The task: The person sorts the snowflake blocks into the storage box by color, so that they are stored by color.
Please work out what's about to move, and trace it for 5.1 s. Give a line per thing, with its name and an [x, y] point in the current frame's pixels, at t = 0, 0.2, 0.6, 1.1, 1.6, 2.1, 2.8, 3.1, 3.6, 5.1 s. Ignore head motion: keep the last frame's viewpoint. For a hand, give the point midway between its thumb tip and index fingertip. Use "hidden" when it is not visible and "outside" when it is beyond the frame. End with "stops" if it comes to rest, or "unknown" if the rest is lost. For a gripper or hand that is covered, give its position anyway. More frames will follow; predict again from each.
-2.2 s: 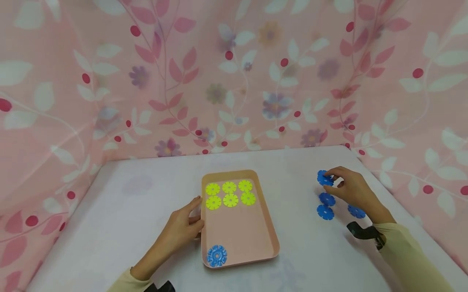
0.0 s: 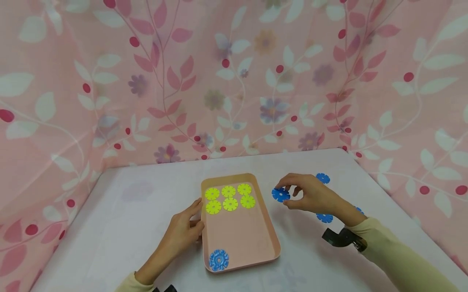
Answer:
blue snowflake block: [281, 194] [279, 196] [276, 199] [267, 207] [260, 211] [256, 221] [256, 223] [254, 224] [250, 228] [246, 238]
right hand: [278, 198] [277, 200] [273, 203] [264, 211] [257, 217] [254, 227] [254, 230] [251, 230] [248, 235] [243, 246]

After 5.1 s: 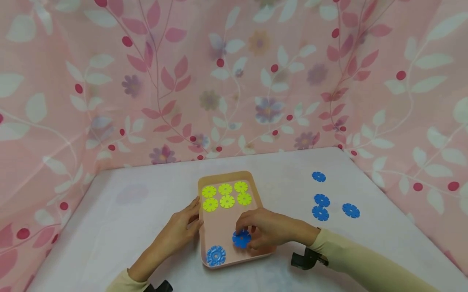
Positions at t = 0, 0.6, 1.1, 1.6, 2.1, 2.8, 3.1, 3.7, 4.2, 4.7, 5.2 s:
blue snowflake block: [242, 238] [241, 247] [239, 249] stops
right hand: [239, 246] [237, 253] [235, 254] [235, 253] [240, 245] [247, 232] [263, 214] [287, 184] [304, 173] [312, 171] [315, 176]

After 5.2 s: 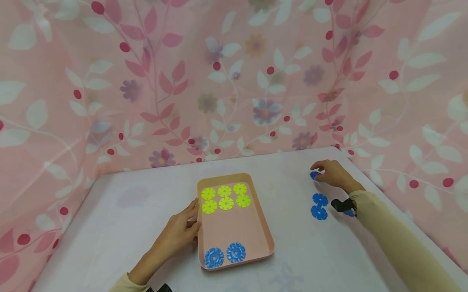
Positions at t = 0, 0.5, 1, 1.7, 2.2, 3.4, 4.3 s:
blue snowflake block: [316, 175] [317, 174] [316, 177] [316, 177] [314, 174] [305, 173] [298, 175]
right hand: [313, 175] [314, 178] [313, 180] [313, 181] [311, 178] [304, 176] [296, 178]

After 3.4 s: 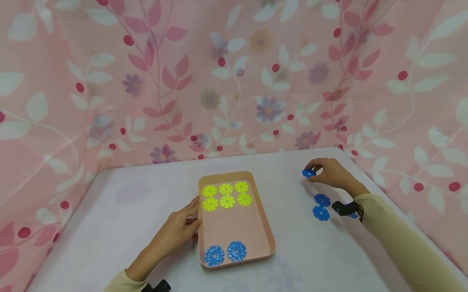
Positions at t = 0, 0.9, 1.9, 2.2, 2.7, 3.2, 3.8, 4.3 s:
blue snowflake block: [309, 173] [301, 175] [293, 178] [291, 179] [287, 180] [283, 183] [278, 189] [274, 196]
right hand: [306, 176] [299, 177] [290, 181] [287, 182] [284, 184] [281, 187] [275, 194] [270, 202]

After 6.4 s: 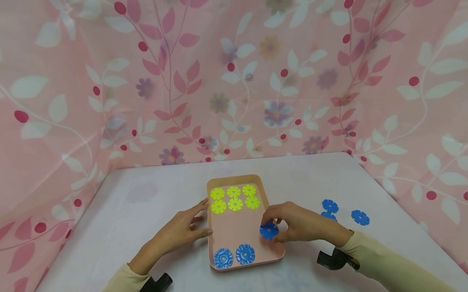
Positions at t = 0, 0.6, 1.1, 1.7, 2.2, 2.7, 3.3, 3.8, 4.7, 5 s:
blue snowflake block: [269, 230] [265, 238] [265, 241] [265, 248] stops
right hand: [265, 238] [261, 247] [260, 250] [259, 255] [261, 256] [261, 254] [270, 227] [290, 207] [320, 196] [327, 199]

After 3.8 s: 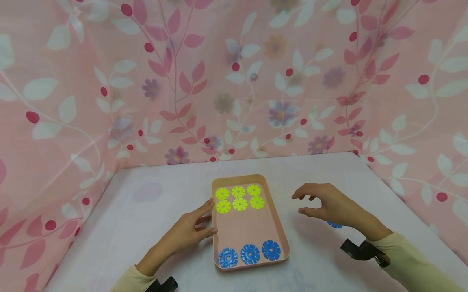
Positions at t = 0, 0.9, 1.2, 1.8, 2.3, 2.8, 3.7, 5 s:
blue snowflake block: [336, 207] [336, 207] [336, 207] [336, 206] [337, 207] [338, 207] [335, 197] [309, 189]
right hand: [295, 208] [326, 196] [333, 200] [337, 211] [336, 212] [335, 212] [333, 201] [308, 193]

